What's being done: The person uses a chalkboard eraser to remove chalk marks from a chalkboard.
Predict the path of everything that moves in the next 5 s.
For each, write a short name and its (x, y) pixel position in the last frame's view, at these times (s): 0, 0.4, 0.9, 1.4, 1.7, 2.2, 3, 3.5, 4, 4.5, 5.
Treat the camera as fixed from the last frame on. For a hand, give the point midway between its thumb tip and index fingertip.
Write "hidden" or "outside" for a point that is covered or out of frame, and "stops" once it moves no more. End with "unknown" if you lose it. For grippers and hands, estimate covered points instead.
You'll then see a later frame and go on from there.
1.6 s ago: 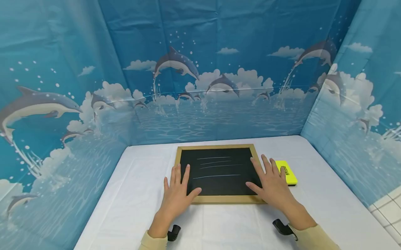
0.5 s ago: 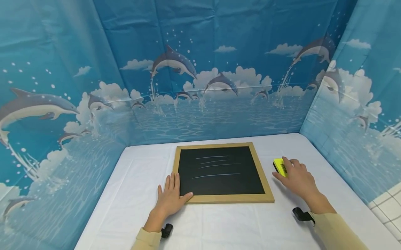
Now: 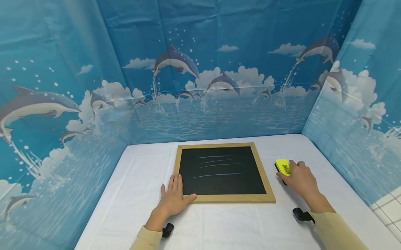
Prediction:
yellow chalkboard eraser: (284, 169) (283, 169) (285, 169) (278, 168) (268, 170) (261, 173) (252, 171) (240, 171) (227, 172) (237, 171) (225, 174)
right hand: (290, 169) (290, 172) (293, 172) (286, 170) (276, 171) (269, 173) (260, 171) (246, 171) (234, 172) (244, 171) (233, 173)

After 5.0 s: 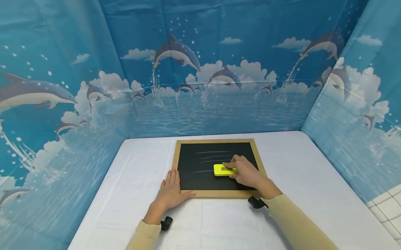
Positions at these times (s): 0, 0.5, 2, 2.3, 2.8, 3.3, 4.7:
yellow chalkboard eraser: (225, 170) (216, 171) (220, 170) (206, 170) (199, 171) (228, 170) (217, 173)
right hand: (233, 170) (223, 171) (227, 172) (214, 172) (207, 173) (234, 172) (224, 174)

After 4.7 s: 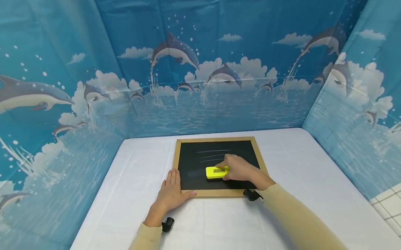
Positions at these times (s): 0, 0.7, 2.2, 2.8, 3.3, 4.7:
yellow chalkboard eraser: (217, 172) (242, 170) (252, 159) (242, 158) (223, 160) (236, 159)
right hand: (225, 173) (250, 170) (257, 158) (247, 158) (229, 159) (242, 158)

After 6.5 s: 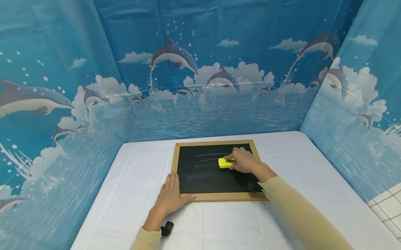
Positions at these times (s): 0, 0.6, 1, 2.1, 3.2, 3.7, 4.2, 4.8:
yellow chalkboard eraser: (228, 163) (217, 164) (204, 166) (230, 164) (241, 158) (229, 158) (219, 159) (238, 157)
right hand: (232, 163) (222, 164) (209, 166) (236, 163) (247, 158) (233, 157) (224, 158) (242, 157)

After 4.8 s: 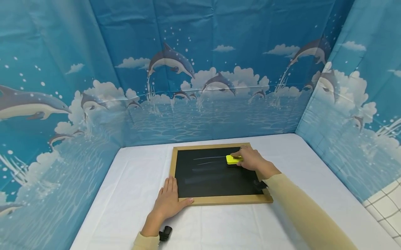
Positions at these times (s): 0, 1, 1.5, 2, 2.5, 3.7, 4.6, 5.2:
yellow chalkboard eraser: (235, 160) (213, 162) (199, 165) (219, 162) (224, 162) (216, 162) (235, 155) (214, 156)
right hand: (240, 159) (218, 162) (205, 164) (223, 162) (229, 161) (220, 162) (241, 155) (219, 156)

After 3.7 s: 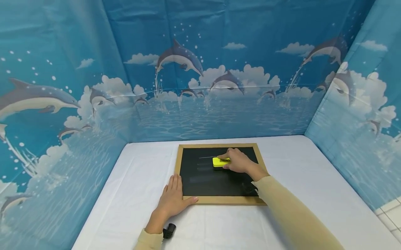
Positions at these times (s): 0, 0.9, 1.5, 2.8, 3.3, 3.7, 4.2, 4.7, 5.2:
yellow chalkboard eraser: (222, 162) (242, 155) (220, 156) (227, 155) (212, 156) (225, 155) (235, 155) (223, 155) (198, 158)
right hand: (226, 162) (247, 156) (226, 156) (231, 155) (218, 155) (230, 155) (240, 155) (228, 154) (204, 157)

